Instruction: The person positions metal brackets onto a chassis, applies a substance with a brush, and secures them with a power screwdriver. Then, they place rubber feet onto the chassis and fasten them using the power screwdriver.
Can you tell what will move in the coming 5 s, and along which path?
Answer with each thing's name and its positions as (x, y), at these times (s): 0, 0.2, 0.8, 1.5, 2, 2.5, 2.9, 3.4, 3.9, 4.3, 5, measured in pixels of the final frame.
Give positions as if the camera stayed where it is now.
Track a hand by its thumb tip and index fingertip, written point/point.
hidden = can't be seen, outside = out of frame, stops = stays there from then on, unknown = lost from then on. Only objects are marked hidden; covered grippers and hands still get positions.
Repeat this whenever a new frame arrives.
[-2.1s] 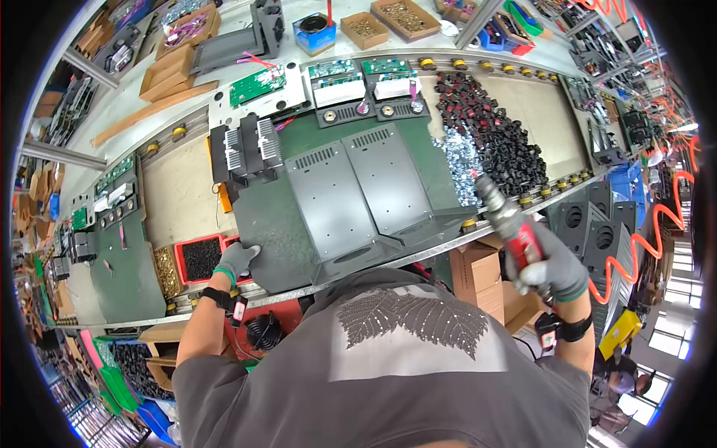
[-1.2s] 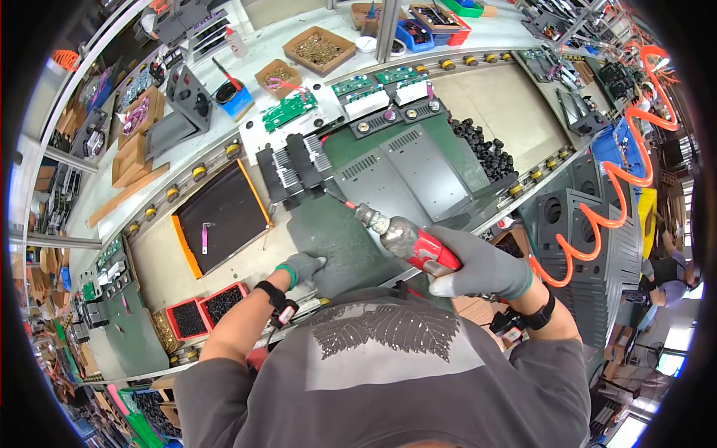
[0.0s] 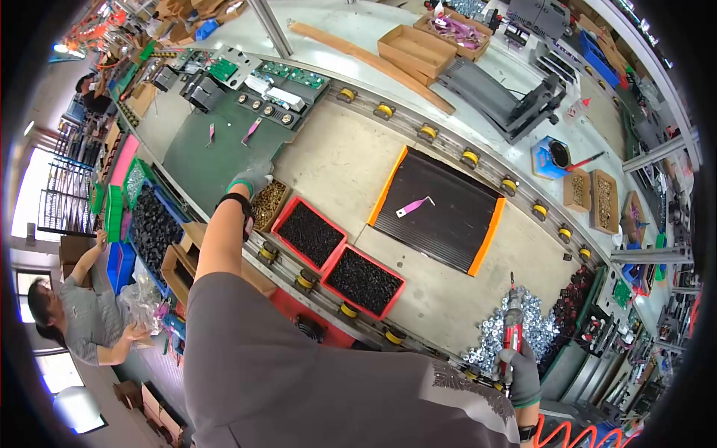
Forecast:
red pneumatic screwdriver: (513, 325) (505, 308) (540, 350) (569, 388) (574, 386) (568, 386) stops
green work pallet: (222, 137) (230, 137) (288, 153) (472, 305) (518, 330) stops
pink metal bracket: (212, 133) (212, 133) (212, 133) (212, 133) (212, 133) (520, 330) (508, 340) (582, 304) (579, 302) (581, 301) hidden
small silver nut: hidden hidden hidden hidden hidden hidden hidden hidden (590, 315) (581, 302) hidden
left hand: (273, 177)/(263, 173) (279, 170)/(261, 171) (332, 205)/(314, 204) (538, 354)/(522, 347) (545, 383)/(537, 374) (535, 329)/(527, 314) (529, 332)/(529, 319) (593, 307)/(593, 301) stops
right hand: (507, 353)/(505, 344) (502, 332)/(499, 325) (529, 364)/(533, 356) (562, 393)/(570, 383) (565, 394)/(576, 388) (571, 386)/(577, 379) (562, 357)/(563, 349) (570, 358)/(569, 355) (587, 325)/(588, 317) (581, 305)/(583, 300) (576, 304)/(578, 303)

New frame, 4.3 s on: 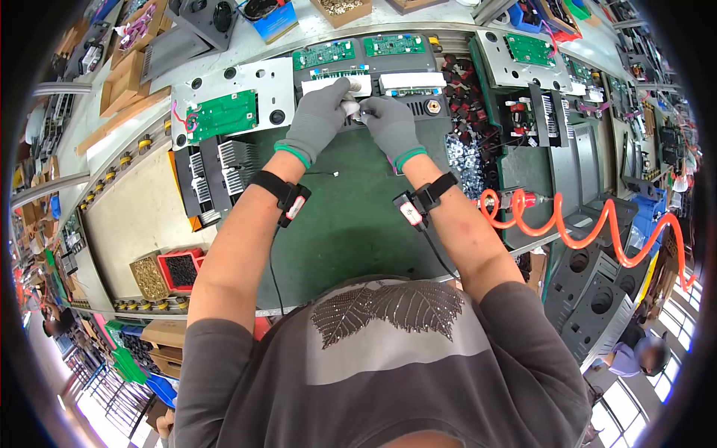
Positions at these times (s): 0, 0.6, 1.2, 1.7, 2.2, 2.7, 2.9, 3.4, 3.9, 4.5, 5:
pink metal bracket: (389, 150) (389, 150) (389, 150) (389, 150) (389, 150) (387, 141) (378, 161) (405, 109) (438, 101) hidden hidden
small silver nut: hidden hidden hidden hidden hidden hidden hidden (483, 144) (447, 104) hidden hidden
left hand: (355, 104)/(354, 90) (355, 107)/(354, 95) (353, 105)/(354, 92) (346, 109)/(341, 99) (356, 147)/(341, 138) (392, 154)/(387, 127) (383, 160)/(381, 149) (407, 106)/(406, 97) (433, 98)/(430, 93) (435, 98)/(434, 90) (434, 99)/(436, 92)
right hand: (365, 115)/(363, 107) (361, 119)/(368, 114) (363, 130)/(368, 112) (356, 132)/(365, 128) (467, 180)/(472, 183) (476, 172)/(476, 168) (469, 169)/(471, 161) (472, 151)/(474, 147) (444, 108)/(450, 98) (437, 106)/(440, 103) (439, 108)/(437, 106)

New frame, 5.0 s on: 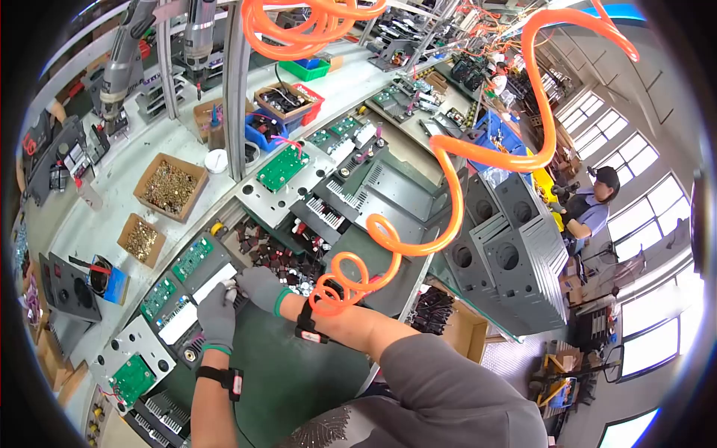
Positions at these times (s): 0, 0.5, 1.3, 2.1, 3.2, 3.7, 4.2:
left hand: (231, 291)/(229, 286) (232, 289)/(230, 284) (231, 291)/(229, 286) (235, 294)/(232, 287) (235, 295)/(231, 287) (224, 305)/(215, 297) (297, 429)/(285, 422)
right hand: (246, 287)/(245, 285) (251, 288)/(250, 287) (252, 289)/(250, 283) (245, 289)/(246, 282) (255, 300)/(253, 283) (253, 334)/(253, 320) (306, 411)/(309, 401)

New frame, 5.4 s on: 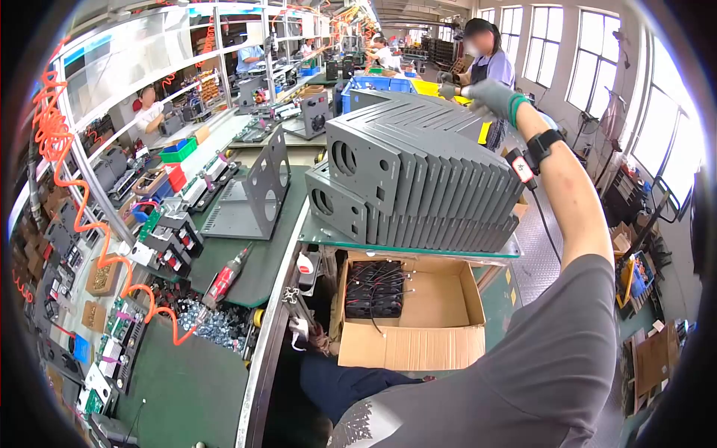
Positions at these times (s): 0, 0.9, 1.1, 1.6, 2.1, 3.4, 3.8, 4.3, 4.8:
red pneumatic screwdriver: (224, 279) (224, 279) (224, 279) (224, 279) hidden (211, 295) (176, 284) (156, 398) (166, 398)
pair of gray metal chassis panels: (484, 125) (487, 149) (503, 153) (301, 6) outside (197, 437) (206, 438) stops
left hand: outside/(197, 444) (228, 398)/(219, 394) (224, 400)/(216, 395) (171, 400)/(176, 384) unknown
right hand: (457, 97)/(465, 103) (473, 129)/(475, 131) (492, 110)/(494, 114) outside (175, 413)/(158, 411) (224, 284)/(204, 281) (178, 309)/(170, 305) (170, 404)/(156, 394) (179, 404)/(162, 393)

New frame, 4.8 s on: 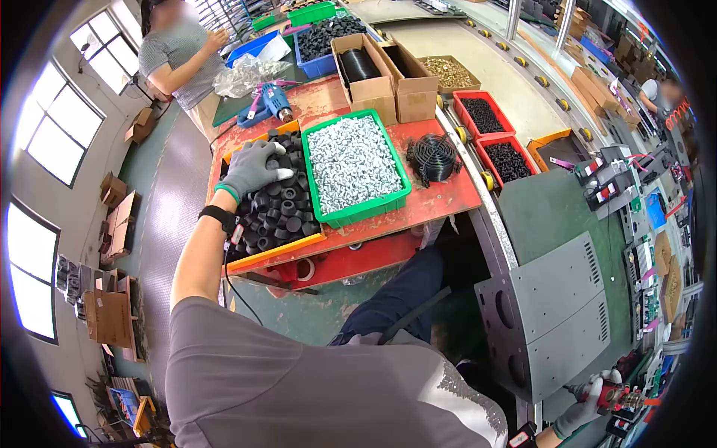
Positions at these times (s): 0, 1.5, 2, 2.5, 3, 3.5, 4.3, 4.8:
red pneumatic screwdriver: (613, 396) (609, 390) (611, 388) (609, 390) (618, 414) (612, 409) (603, 408) (598, 414)
handful of black rubber feet: (272, 162) (269, 162) (257, 152) (286, 106) (588, 306) (573, 302) (567, 300) (567, 300)
left hand: (289, 176)/(281, 153) (279, 169)/(275, 153) (269, 158)/(265, 147) (305, 109)/(309, 101) (590, 328)/(595, 318) (565, 324)/(598, 292) (555, 313)/(572, 289) (552, 332)/(562, 329)
right hand: (600, 379)/(615, 369) (599, 376)/(614, 365) (599, 375)/(615, 365) (598, 383)/(613, 374) (602, 394)/(617, 389) (596, 392)/(613, 382) (588, 391)/(604, 386) (584, 393)/(600, 390)

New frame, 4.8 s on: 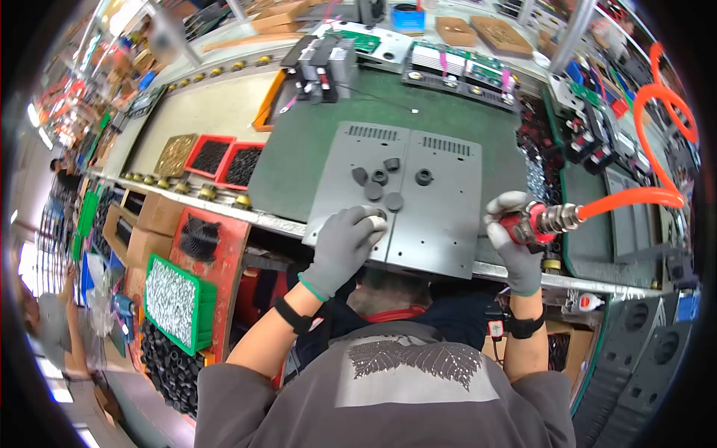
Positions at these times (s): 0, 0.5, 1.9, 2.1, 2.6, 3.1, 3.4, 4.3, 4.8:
red pneumatic screwdriver: (529, 225) (540, 209) (532, 221) (531, 222) (532, 215) (535, 216) (534, 223) (557, 206) (603, 293)
handful of silver screws: hidden hidden hidden (160, 294) (154, 293) (145, 302) (144, 304) (407, 233) (445, 255)
left hand: (384, 232)/(386, 220) (151, 360)/(142, 353) (154, 304)/(140, 286) (169, 297)/(155, 277) (154, 289)/(153, 288) (136, 293)/(142, 287) (137, 295)/(141, 286) (408, 211)/(422, 216) (453, 223)/(469, 239)
right hand: (490, 224)/(502, 203) (505, 216)/(506, 187) (497, 233)/(501, 202) (498, 231)/(503, 199) (500, 226)/(504, 193) (504, 227)/(508, 195) (502, 233)/(508, 198) (506, 229)/(514, 197) (558, 295)/(571, 241)

